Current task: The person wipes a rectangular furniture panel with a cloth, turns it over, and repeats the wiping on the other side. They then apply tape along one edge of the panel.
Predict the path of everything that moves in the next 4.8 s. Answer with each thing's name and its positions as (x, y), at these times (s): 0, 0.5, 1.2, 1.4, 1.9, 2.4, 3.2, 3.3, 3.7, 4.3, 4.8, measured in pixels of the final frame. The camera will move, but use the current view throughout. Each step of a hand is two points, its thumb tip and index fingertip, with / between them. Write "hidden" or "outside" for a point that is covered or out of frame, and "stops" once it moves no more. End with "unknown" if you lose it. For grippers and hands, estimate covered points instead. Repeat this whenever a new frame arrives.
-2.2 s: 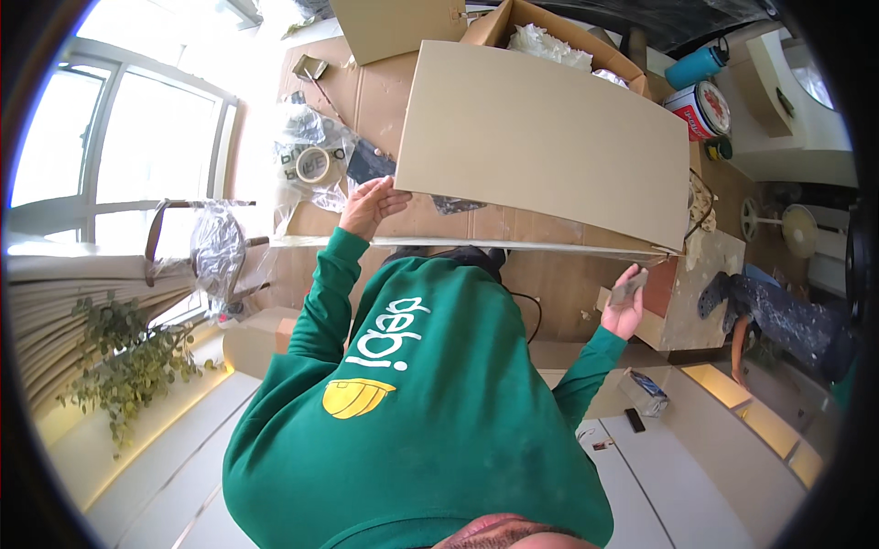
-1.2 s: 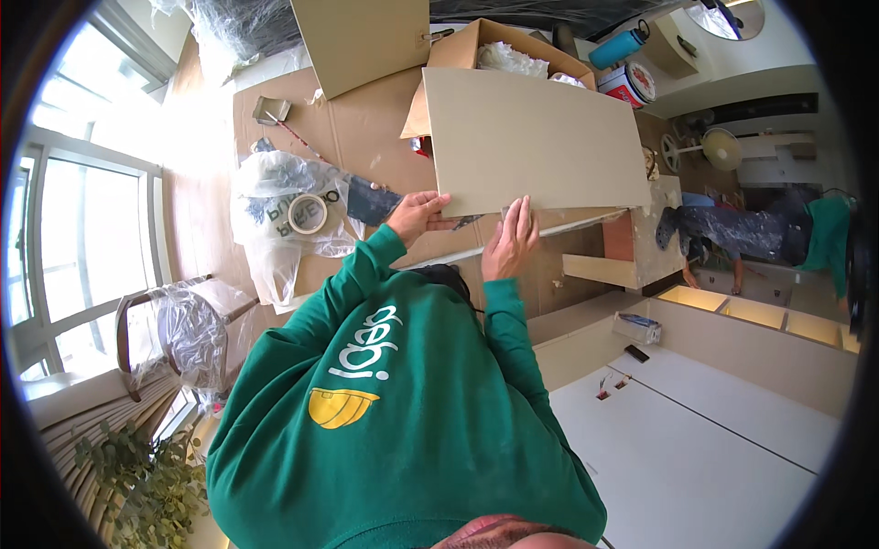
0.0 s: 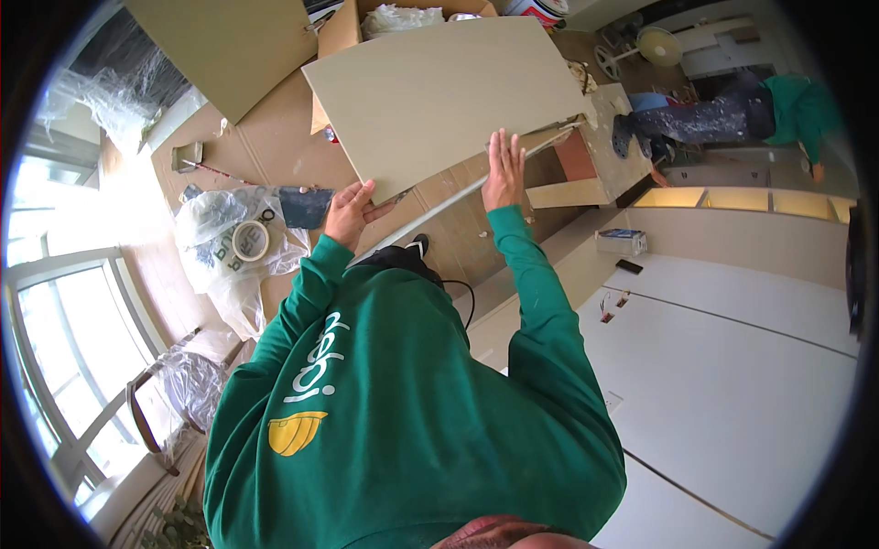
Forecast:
beige rectangular furniture panel: (442, 99) (444, 101) (441, 96) (448, 91) (440, 95) (471, 83) stops
folded gray sandpaper: hidden hidden hidden hidden hidden (578, 151) (573, 114) (559, 124) (568, 116) (572, 115) (548, 126)
left hand: (369, 182)/(384, 181) (363, 178)/(378, 179) (349, 167)/(364, 171) (340, 164)/(352, 172) (320, 176)/(332, 186) (405, 93)/(388, 72) (471, 35)/(434, 13) stops
right hand: (490, 166)/(489, 139) (507, 158)/(504, 129) (449, 179)/(437, 154) (530, 138)/(528, 115) (562, 121)/(559, 103) (581, 134)/(577, 132) (567, 107)/(560, 115) (559, 114)/(550, 121) (568, 108)/(558, 116) (570, 106)/(559, 112) (549, 117)/(540, 123)

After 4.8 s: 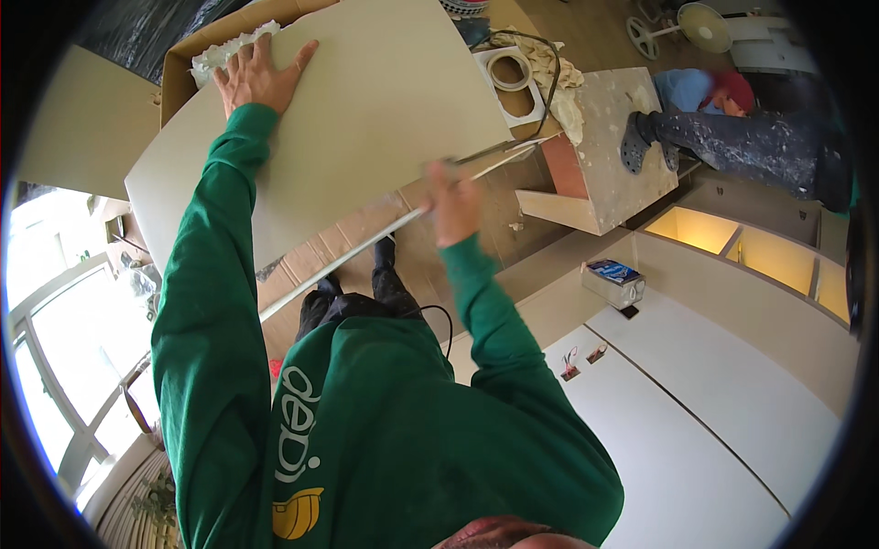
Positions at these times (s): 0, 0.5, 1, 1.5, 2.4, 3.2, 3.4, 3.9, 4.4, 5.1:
beige rectangular furniture panel: (334, 125) (330, 128) (321, 135) (302, 142) (284, 175) (300, 161) (300, 147) (310, 134) (303, 151) (316, 152)
folded gray sandpaper: (442, 174) (489, 149) (470, 160) (413, 183) (311, 259) (462, 172) (522, 137) (524, 135) (542, 150) (489, 128)
left hand: (313, 50)/(262, 34) (310, 49)/(260, 33) (317, 49)/(261, 31) (268, 70)/(229, 65) (256, 74)/(232, 62) (263, 70)/(231, 71) (257, 73)/(226, 89) (239, 73)/(212, 60) (514, 271)/(515, 211) (386, 62)/(340, 34)
right hand: (440, 159)/(433, 167) (486, 136)/(478, 147) (466, 144)/(458, 158) (378, 182)/(379, 190) (244, 281)/(251, 283) (436, 163)/(429, 170) (516, 121)/(507, 127) (531, 99)/(519, 101) (548, 103)/(523, 113) (493, 112)/(487, 119)

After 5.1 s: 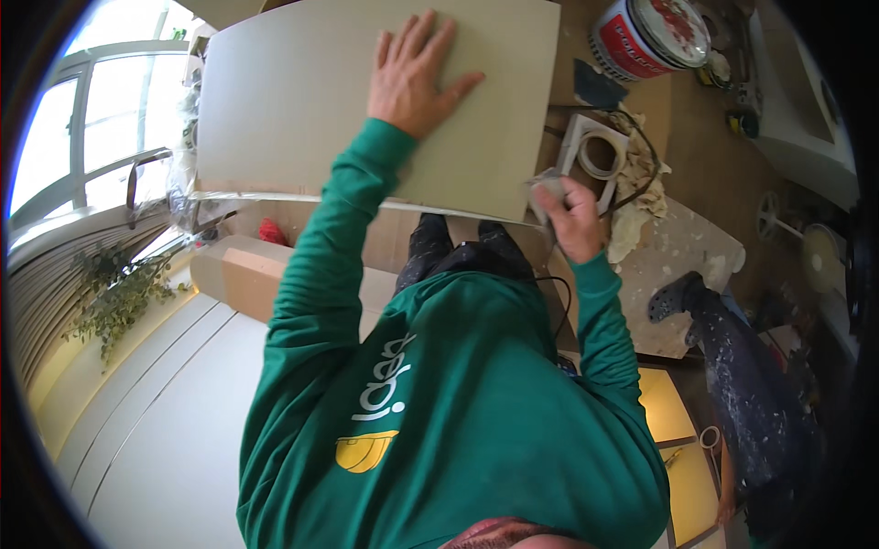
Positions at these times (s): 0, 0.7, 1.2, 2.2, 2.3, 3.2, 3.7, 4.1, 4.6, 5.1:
beige rectangular furniture panel: (378, 107) (389, 107) (385, 107) (407, 116) (407, 120) (383, 98) (361, 95) (381, 86) stops
folded gray sandpaper: (547, 191) (566, 41) (557, 56) (527, 209) (528, 203) (535, 175) stops
white wiping cloth: (625, 233) (625, 233) (625, 233) (625, 233) (625, 233) (625, 233) (630, 241) (607, 274) (530, 231) (532, 229)
left hand: (477, 75)/(451, 21) outside outside/(406, 2) outside outside outside outside outside stops
right hand: (536, 190)/(532, 189) (552, 39)/(548, 48) (547, 34)/(543, 41) (514, 190)/(521, 184) (515, 188)/(522, 185) (644, 203)/(661, 196) (631, 245)/(647, 232) (613, 260)/(633, 240) (527, 220)/(538, 210) (530, 218)/(539, 207)

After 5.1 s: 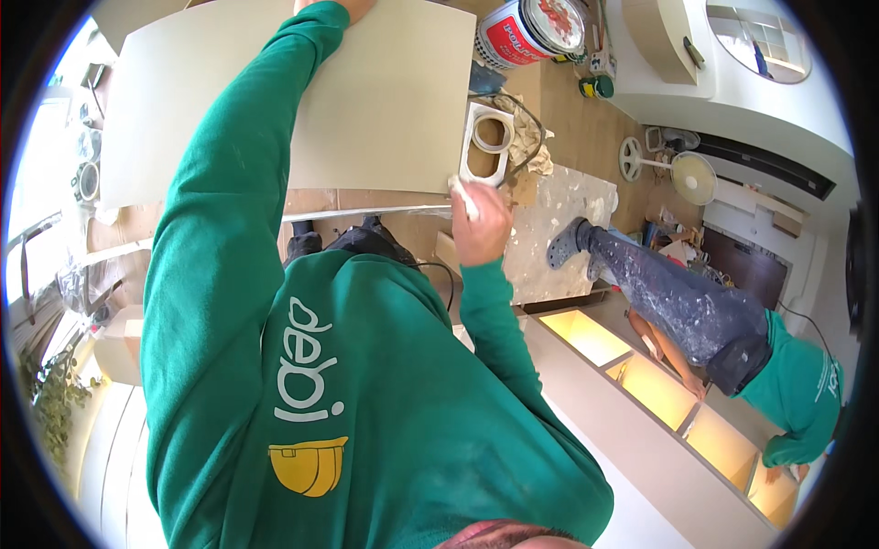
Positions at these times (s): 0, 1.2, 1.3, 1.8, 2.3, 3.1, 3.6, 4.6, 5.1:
beige rectangular furniture panel: (291, 93) (287, 95) (297, 88) (304, 85) (287, 52) hidden hidden hidden hidden
white wiping cloth: (464, 199) (456, 205) (459, 202) (450, 154) (413, 319) (439, 271) hidden hidden hidden
left hand: outside outside outside outside outside (536, 244)/(544, 235) (526, 237)/(538, 221) stops
right hand: (457, 191)/(463, 181) (453, 201)/(457, 187) (454, 192)/(457, 180) (446, 168)/(449, 158) (442, 305)/(431, 303) (458, 283)/(453, 281) (465, 257)/(462, 259) (449, 245)/(448, 248) (462, 273)/(461, 274)

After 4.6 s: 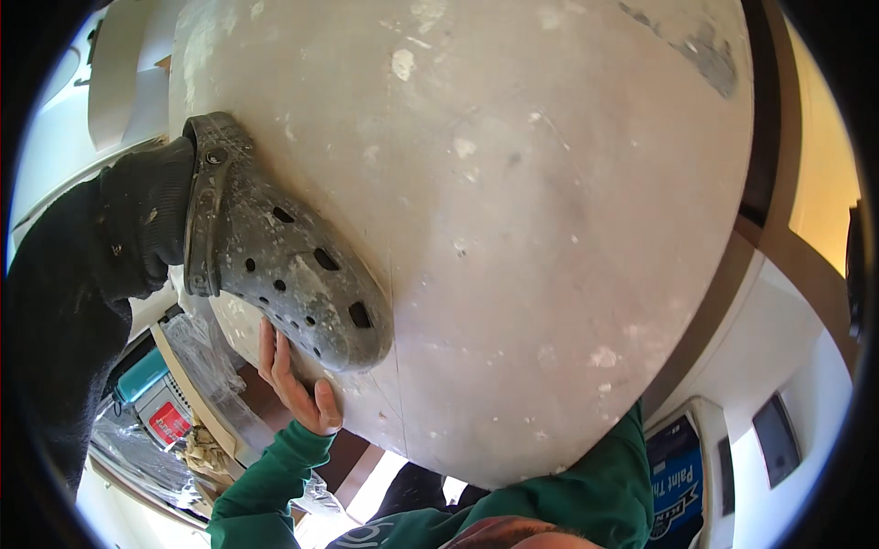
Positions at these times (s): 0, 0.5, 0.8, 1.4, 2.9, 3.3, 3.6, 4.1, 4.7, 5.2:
beige rectangular furniture panel: hidden hidden (253, 517) (253, 517) (284, 496) (282, 501) (281, 501) (281, 495) stops
folded gray sandpaper: (275, 480) (275, 480) (275, 480) (275, 480) hidden hidden hidden hidden hidden (264, 518)
white wiping cloth: hidden hidden (579, 401) hidden (238, 530) (194, 472) (249, 542) (243, 518) (238, 493) (238, 493)
left hand: (321, 384)/(276, 333) (332, 349)/(289, 309) (371, 412)/(325, 376) (393, 483)/(394, 477) (229, 474)/(245, 472) stops
right hand: (578, 203)/(584, 202) (596, 274)/(603, 268) (620, 357)/(633, 344) unknown

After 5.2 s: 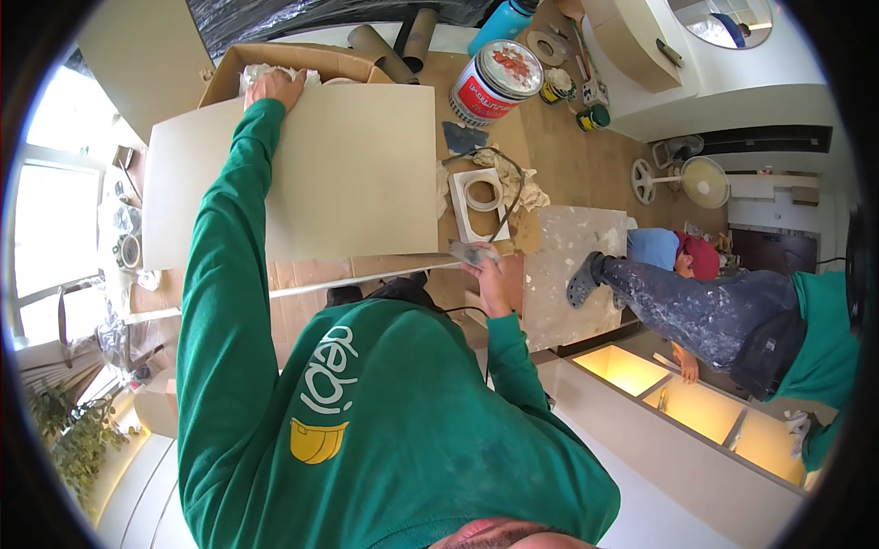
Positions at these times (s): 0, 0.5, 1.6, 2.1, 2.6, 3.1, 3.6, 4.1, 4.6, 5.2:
folded gray sandpaper: (474, 254) (434, 263) hidden hidden (469, 297) (447, 265) (454, 261) (453, 264) (488, 276) (489, 261)
left hand: (307, 70)/(287, 82) (310, 70)/(290, 86) (307, 73)/(290, 91) (311, 71)/(293, 80) (307, 66)/(288, 73) (308, 66)/(290, 69) (310, 66)/(291, 72) (315, 68)/(295, 76) (317, 65)/(302, 68) (425, 256)/(433, 221)
right hand: (478, 261)/(474, 240) (419, 269)/(438, 228) (415, 138)/(436, 107) (415, 159)/(439, 123) (472, 302)/(471, 279) (430, 273)/(444, 243) (436, 261)/(437, 237) (443, 261)/(441, 241) (492, 284)/(485, 265) (508, 272)/(500, 255)

